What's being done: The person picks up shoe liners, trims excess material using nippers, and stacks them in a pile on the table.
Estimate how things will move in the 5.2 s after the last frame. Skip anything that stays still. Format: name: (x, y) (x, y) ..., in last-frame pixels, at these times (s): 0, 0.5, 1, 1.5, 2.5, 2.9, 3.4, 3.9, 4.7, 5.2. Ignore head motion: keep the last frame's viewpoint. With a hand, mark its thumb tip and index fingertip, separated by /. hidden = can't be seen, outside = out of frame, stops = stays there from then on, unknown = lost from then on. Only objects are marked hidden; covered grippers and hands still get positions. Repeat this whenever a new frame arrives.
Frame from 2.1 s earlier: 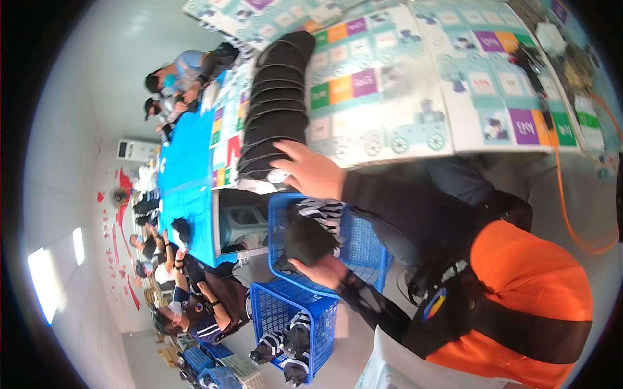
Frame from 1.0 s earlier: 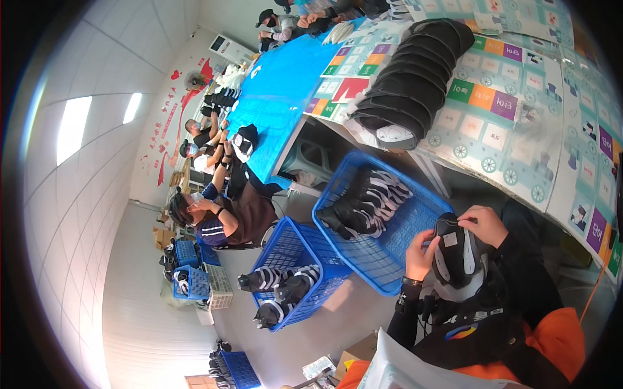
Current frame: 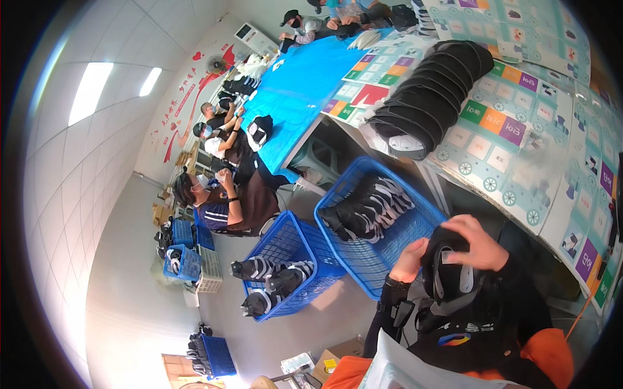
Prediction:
black and grey shoe liner: (450, 270) (474, 210) (509, 128) (536, 119) (539, 130) (513, 139) (507, 140) stops
red and black nipper tool with hose: (618, 224) (618, 224) hidden hidden (619, 201) (573, 187) (556, 172) (556, 166) (555, 168) (562, 168)
left hand: (429, 242)/(437, 241) (430, 253)/(417, 211) (484, 131)/(490, 112) (534, 122)/(523, 113) (542, 132)/(525, 129) (546, 131)/(519, 120) (541, 131)/(514, 119) (538, 131)/(511, 120) (536, 128)/(510, 118) (536, 127)/(507, 117)
right hand: (454, 252)/(449, 232) (528, 187)/(530, 165) (609, 203)/(616, 185) (612, 206)/(617, 188) (615, 218)/(616, 205) (553, 197)/(548, 193) (542, 182)/(541, 184) (541, 178)/(539, 173) (541, 179)/(538, 175) (554, 178)/(548, 171)

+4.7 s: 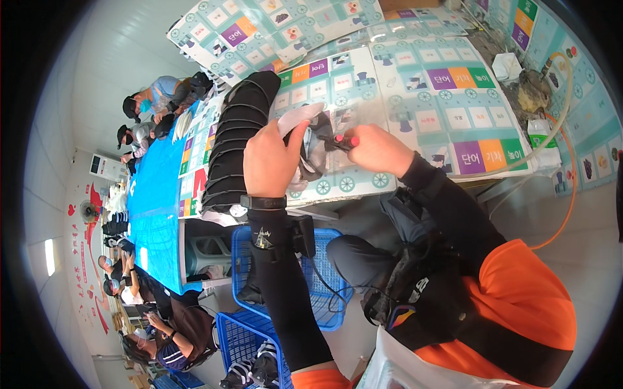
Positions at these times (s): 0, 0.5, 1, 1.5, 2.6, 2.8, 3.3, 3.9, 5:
black and grey shoe liner: (311, 144) (312, 144) (316, 144) (260, 171) (144, 215) stops
black and grey shoe liner: (225, 202) (225, 202) (225, 202) (225, 202) (233, 204) (233, 209) (230, 207) (236, 281) (346, 288)
red and black nipper tool with hose: (341, 142) (348, 135) (353, 136) (425, 96) (458, 104) stops
left hand: (307, 123)/(282, 134) (307, 121)/(281, 135) (312, 122)/(284, 135) (216, 183)/(218, 187) (222, 202)/(212, 191) (221, 206)/(213, 193) (236, 202)/(231, 193) (219, 283)/(209, 281) (309, 286)/(310, 282)
right hand: (354, 151)/(351, 149) (364, 140)/(357, 138) (369, 140)/(363, 138) (442, 106)/(437, 90) (355, 205)/(339, 196) (337, 236)/(313, 227) (251, 194)/(235, 189) (257, 226)/(241, 216) (309, 264)/(300, 256)

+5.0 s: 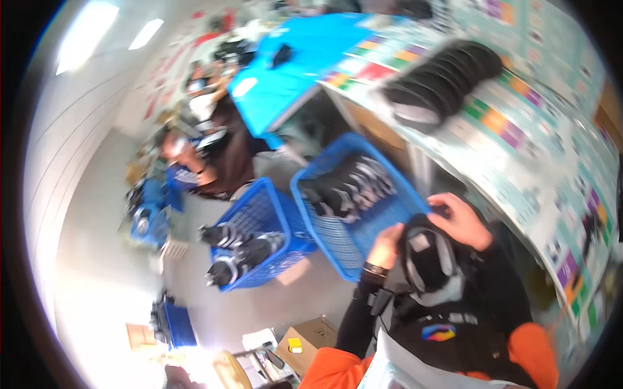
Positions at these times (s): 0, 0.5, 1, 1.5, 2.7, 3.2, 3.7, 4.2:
black and grey shoe liner: (430, 261) (404, 232) (424, 241) (447, 194) (542, 121) (550, 144) (553, 157) (547, 150)
red and black nipper tool with hose: (591, 229) (591, 229) (591, 229) (591, 229) (591, 229) (591, 223) (545, 180) (538, 175)
left hand: (396, 229)/(397, 227) (390, 206)/(394, 215) (414, 217)/(407, 201) (400, 222)/(385, 187) (531, 98)/(527, 90) (538, 137)/(541, 126) (543, 138)/(547, 129) (535, 134)/(540, 124)
right hand: (432, 215)/(431, 203) (411, 274)/(427, 261) (452, 209)/(436, 188) (507, 184)/(509, 164) (576, 239)/(607, 201) (583, 235)/(594, 233) (543, 199)/(541, 194) (539, 193)/(535, 190)

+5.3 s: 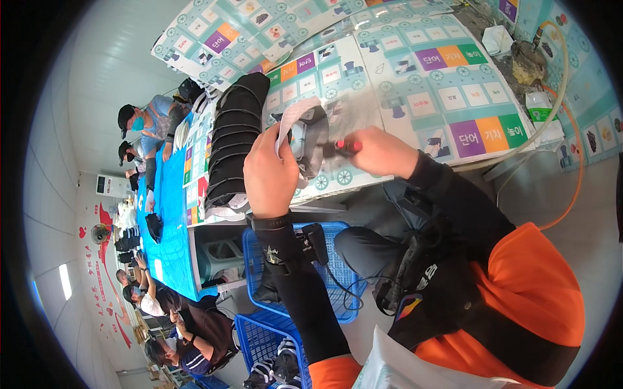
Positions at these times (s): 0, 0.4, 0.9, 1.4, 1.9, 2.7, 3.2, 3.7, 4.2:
black and grey shoe liner: (308, 138) (309, 137) (312, 139) (283, 157) (145, 214) (143, 234) stops
black and grey shoe liner: (227, 199) (227, 199) (227, 199) (227, 199) (227, 199) (236, 202) (241, 202) (290, 276) (360, 263)
red and black nipper tool with hose: (341, 148) (349, 133) (350, 131) (381, 124) (452, 81) (459, 82) stops
left hand: (284, 142)/(279, 127) (287, 142)/(283, 124) (287, 147)/(282, 128) (227, 188)/(223, 186) (160, 270)/(165, 267) (225, 203)/(220, 191) (236, 224)/(231, 210) (265, 298)/(257, 299) (334, 265)/(327, 265)
right hand: (353, 154)/(350, 153) (362, 140)/(360, 140) (364, 137)/(363, 138) (387, 142)/(375, 126) (454, 96)/(444, 78) (364, 177)/(353, 174) (256, 194)/(253, 176) (265, 178)/(268, 166) (345, 240)/(341, 235)

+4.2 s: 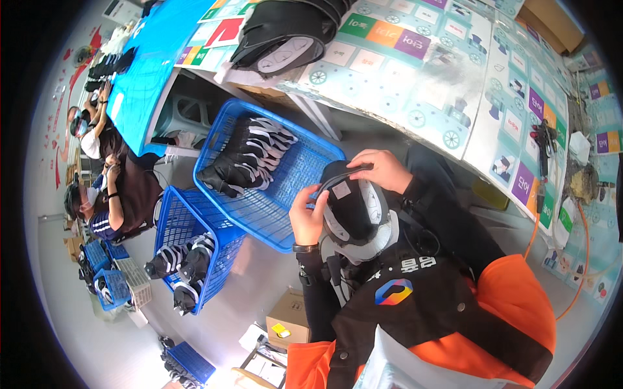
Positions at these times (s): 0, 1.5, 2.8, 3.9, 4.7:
black and grey shoe liner: (355, 209) (359, 167) (481, 78) stops
red and black nipper tool with hose: (543, 139) (543, 139) (494, 112) (494, 116) (510, 120)
left hand: (326, 195)/(317, 189) (292, 237)/(263, 185) (481, 59)/(481, 46) (499, 76)/(477, 49) (505, 75)/(481, 51)
right hand: (355, 176)/(353, 168) (400, 132)/(398, 106) (490, 130)/(485, 124) (484, 132)/(476, 127) (496, 129)/(495, 122)

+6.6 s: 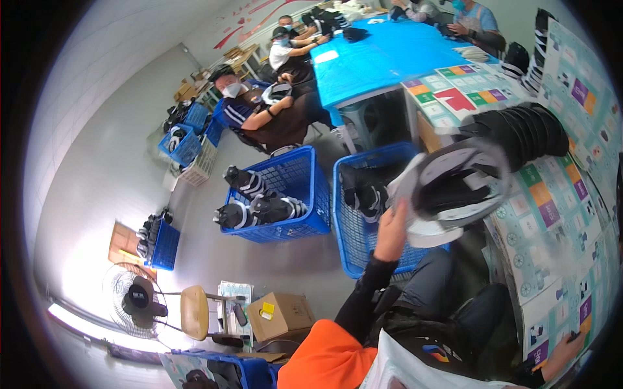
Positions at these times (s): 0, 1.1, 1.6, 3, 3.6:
black and grey shoe liner: (453, 190) (363, 70) stops
black and grey shoe liner: (477, 131) (489, 148) (443, 261) (429, 283) (463, 239)
left hand: (400, 203)/(410, 202) (474, 139)/(479, 131) (421, 255)/(419, 246) (428, 246)/(430, 254) (419, 235)/(424, 220)
right hand: (572, 332)/(582, 323) (519, 297)/(524, 285) (472, 258)/(476, 240) (451, 267)/(455, 249) (513, 248)/(521, 232)

